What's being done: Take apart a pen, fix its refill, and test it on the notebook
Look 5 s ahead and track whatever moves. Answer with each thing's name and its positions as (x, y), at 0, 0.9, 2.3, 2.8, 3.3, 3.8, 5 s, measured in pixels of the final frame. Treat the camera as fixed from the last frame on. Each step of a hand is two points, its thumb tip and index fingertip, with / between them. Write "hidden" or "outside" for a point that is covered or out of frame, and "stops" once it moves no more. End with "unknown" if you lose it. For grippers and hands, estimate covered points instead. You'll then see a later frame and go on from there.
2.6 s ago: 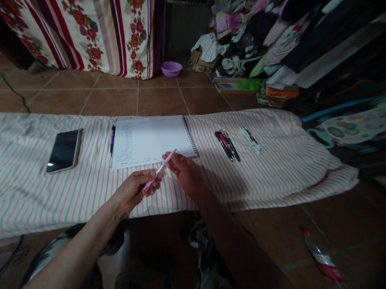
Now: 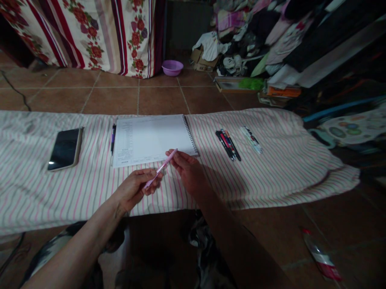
pink pen: (160, 169) (162, 168) (148, 152) stops
left hand: (159, 173)/(162, 177) (160, 173)/(163, 177) (155, 159)/(156, 161) (152, 160)/(153, 161) (153, 161)/(155, 161) (154, 162)/(156, 162) (151, 160)/(155, 160)
right hand: (174, 152)/(170, 152) (172, 153)/(169, 157) (155, 172)/(152, 158) (152, 173)/(150, 158) (154, 174)/(151, 159) (155, 173)/(153, 160) (151, 175)/(151, 161)

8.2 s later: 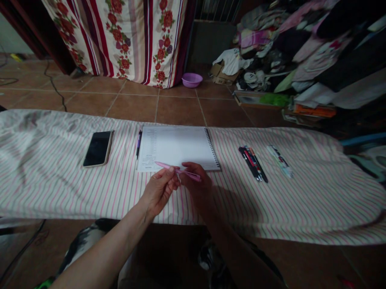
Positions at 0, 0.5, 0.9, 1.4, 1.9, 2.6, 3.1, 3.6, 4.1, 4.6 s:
pink pen: (179, 171) (200, 157) (214, 160) (214, 167) (207, 171) (207, 171) (184, 166) (178, 165) (176, 165) (181, 164)
left hand: (176, 168)/(178, 169) (179, 195)/(187, 190) (173, 190)/(182, 184) (178, 185)/(185, 177) (178, 186)/(185, 179) (176, 186)/(182, 180) (162, 181)/(166, 176) (150, 180)/(155, 176) stops
right hand: (180, 174)/(182, 166) (201, 154)/(196, 154) (205, 151)/(204, 155) (195, 159)/(198, 161) (189, 163)/(189, 165) (191, 163)/(192, 167) (169, 161)/(169, 165) (164, 162)/(164, 167) stops

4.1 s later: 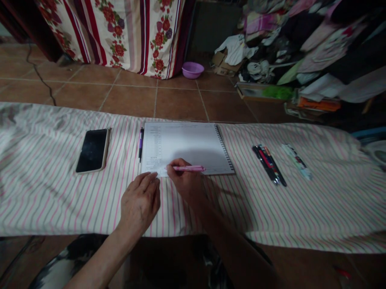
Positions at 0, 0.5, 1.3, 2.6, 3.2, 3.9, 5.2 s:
pink pen: (185, 169) (190, 167) (191, 166) (184, 173) (175, 168) stops
left hand: (158, 187)/(162, 182) (158, 186)/(162, 182) (158, 185)/(161, 181) (171, 174)/(169, 173) (153, 166)/(156, 162) (157, 164)/(161, 162) (159, 161)/(158, 163)
right hand: (171, 166)/(170, 170) (174, 165)/(174, 170) (173, 163)/(173, 167) (173, 174)/(170, 171) (203, 168)/(173, 163) (203, 166)/(178, 163) (197, 164)/(180, 163)

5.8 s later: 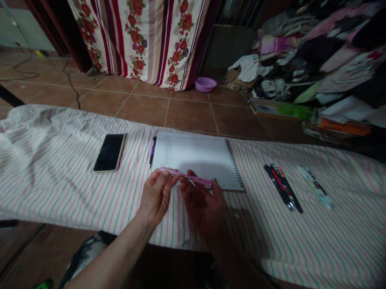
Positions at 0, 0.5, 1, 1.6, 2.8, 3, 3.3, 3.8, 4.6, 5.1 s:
pink pen: (188, 177) (189, 176) (196, 185) (205, 181) (194, 173) (193, 173) (194, 173) (197, 173) (192, 175) (192, 174)
left hand: (171, 170)/(170, 172) (174, 171)/(172, 172) (186, 182)/(183, 180) (172, 200)/(179, 191) stops
right hand: (207, 176)/(190, 173) (209, 176)/(194, 172) (197, 179)/(189, 179) (188, 176)/(186, 177) (182, 173)/(181, 175) (181, 174)/(180, 175) (182, 174)/(180, 176) (183, 173)/(182, 175) (179, 175)/(177, 177) (180, 174)/(179, 177)

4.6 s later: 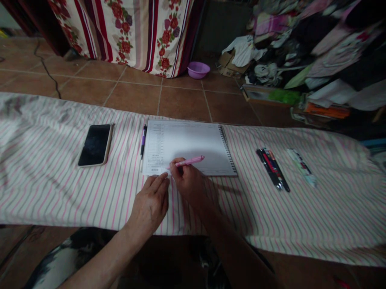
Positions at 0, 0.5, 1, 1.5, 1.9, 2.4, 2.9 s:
pink pen: (186, 163) (186, 162) (186, 162) (186, 163) (185, 163) (203, 157) (210, 157)
left hand: (165, 190)/(173, 182) (165, 190)/(172, 181) (166, 189)/(172, 182) (166, 189)/(172, 182) (166, 188)/(172, 182) (168, 187)/(172, 179) (173, 186)/(175, 181)
right hand: (172, 164)/(171, 166) (174, 164)/(173, 167) (173, 164)/(172, 168) (174, 164)/(172, 167) (173, 165)/(171, 169) (196, 152)/(191, 159) (209, 153)/(201, 166)

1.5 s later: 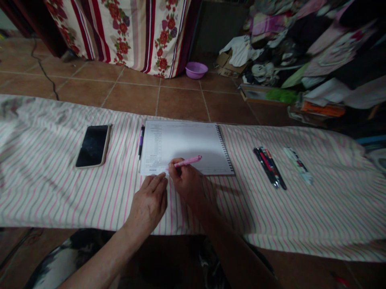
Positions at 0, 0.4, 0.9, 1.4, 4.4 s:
pink pen: (184, 163) (183, 162) (200, 157) (207, 157) (321, 169)
left hand: (164, 189)/(170, 182) (164, 188)/(170, 182) (166, 186)/(170, 179) (171, 185)/(173, 180) (174, 181)/(178, 175)
right hand: (172, 164)/(170, 167) (171, 165)/(169, 169) (193, 152)/(188, 159) (206, 152)/(198, 165) (270, 148)/(270, 142)

